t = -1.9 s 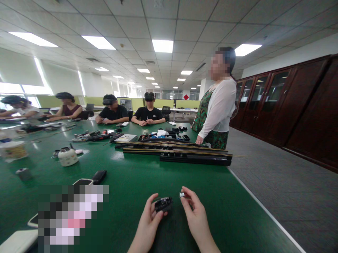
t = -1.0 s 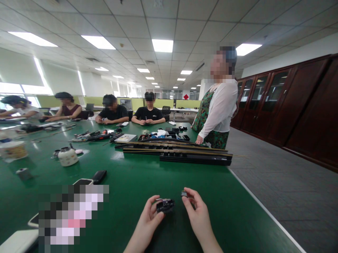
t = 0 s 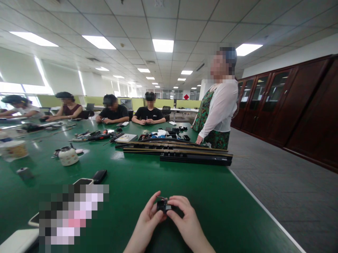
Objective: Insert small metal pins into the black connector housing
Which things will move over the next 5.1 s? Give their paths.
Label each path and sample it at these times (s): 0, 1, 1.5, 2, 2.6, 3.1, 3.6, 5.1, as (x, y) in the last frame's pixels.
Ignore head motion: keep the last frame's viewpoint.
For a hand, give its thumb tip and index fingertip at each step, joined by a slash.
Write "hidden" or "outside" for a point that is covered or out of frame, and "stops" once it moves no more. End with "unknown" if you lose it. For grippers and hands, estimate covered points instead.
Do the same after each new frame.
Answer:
black connector housing: (164, 207) (167, 210) (165, 214) (164, 213) (164, 212) (164, 213) (165, 213) (161, 213)
small metal pin piece: (168, 207) (167, 211) (165, 214) (165, 214) (165, 212) (165, 213) (168, 211) (180, 203)
left hand: (162, 209)/(160, 192) (161, 216)/(159, 200) (157, 220)/(160, 206) (157, 221)/(161, 205) (157, 219)/(160, 204) (158, 221)/(160, 205) (157, 221)/(161, 206) (154, 221)/(159, 204)
right hand: (170, 210)/(168, 205) (172, 218)/(169, 202) (172, 222)/(167, 207) (173, 221)/(167, 209) (170, 220)/(166, 212) (169, 219)/(166, 213) (171, 216)/(168, 209) (182, 200)/(179, 198)

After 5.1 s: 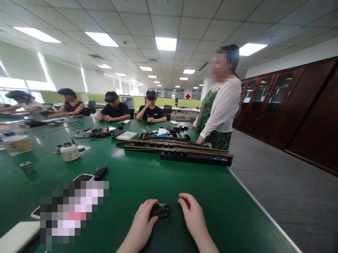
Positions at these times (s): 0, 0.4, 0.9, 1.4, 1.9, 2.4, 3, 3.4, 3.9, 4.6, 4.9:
black connector housing: (160, 210) (161, 210) (160, 210) (160, 210) (161, 210) (161, 210) (161, 211) (161, 211) (161, 210) (163, 206) (163, 204)
small metal pin piece: (179, 201) (179, 200) (180, 197) (181, 198) (166, 209) (164, 211) (164, 212) (164, 213) (164, 212) (164, 207) (164, 204)
left hand: (153, 218)/(159, 201) (153, 218)/(158, 202) (154, 217)/(158, 202) (154, 218)/(158, 201) (154, 219)/(159, 202) (155, 217)/(160, 202) (156, 215)/(160, 202) (156, 216)/(161, 203) (155, 216)/(160, 202) (159, 210)/(158, 195) (160, 206)/(157, 194)
right hand: (181, 198)/(178, 196) (180, 197)/(178, 195) (181, 198)/(182, 191) (180, 201)/(180, 192) (167, 213)/(164, 207) (165, 216)/(163, 209) (164, 220)/(162, 211) (165, 220)/(163, 212) (166, 221)/(163, 210) (170, 213)/(166, 202) (169, 210)/(166, 201)

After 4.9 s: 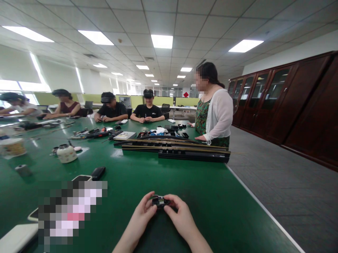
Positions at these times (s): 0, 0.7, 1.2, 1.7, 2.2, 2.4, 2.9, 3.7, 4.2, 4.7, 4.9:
small metal pin piece: (161, 202) (162, 202) (162, 202) (164, 204) (164, 204) (164, 204) (164, 204) (171, 198) (177, 193) (182, 191) (184, 190)
right hand: (166, 207)/(163, 199) (167, 208)/(162, 205) (166, 208)/(164, 196) (164, 211)/(163, 201) (165, 210)/(163, 203) (165, 209)/(162, 203) (165, 209)/(162, 202) (172, 200)/(170, 194) (178, 196)/(176, 189) (182, 192)/(180, 186) (183, 192)/(182, 185)

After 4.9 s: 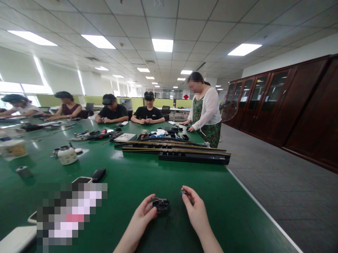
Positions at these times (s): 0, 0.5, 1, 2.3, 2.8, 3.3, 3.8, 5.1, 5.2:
small metal pin piece: (183, 192) (185, 191) (186, 191) (163, 208) (163, 211) stops
left hand: (156, 206)/(155, 195) (156, 206)/(155, 195) (156, 206)/(155, 195) (158, 209)/(158, 195) (160, 208)/(159, 196) (153, 215)/(156, 202) stops
right hand: (183, 194)/(182, 187) (185, 193)/(184, 186) (185, 192)/(184, 186) (164, 211)/(163, 205) (165, 216)/(161, 210) stops

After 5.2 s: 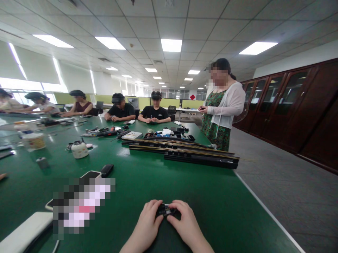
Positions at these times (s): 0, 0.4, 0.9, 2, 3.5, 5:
small metal pin piece: (168, 210) (168, 211) (172, 205) (192, 193) (170, 209) (166, 209)
right hand: (171, 217)/(168, 208) (170, 216)/(168, 208) (174, 208)/(171, 202) (193, 196)/(191, 189) (171, 213)/(167, 207) (172, 217)/(168, 204)

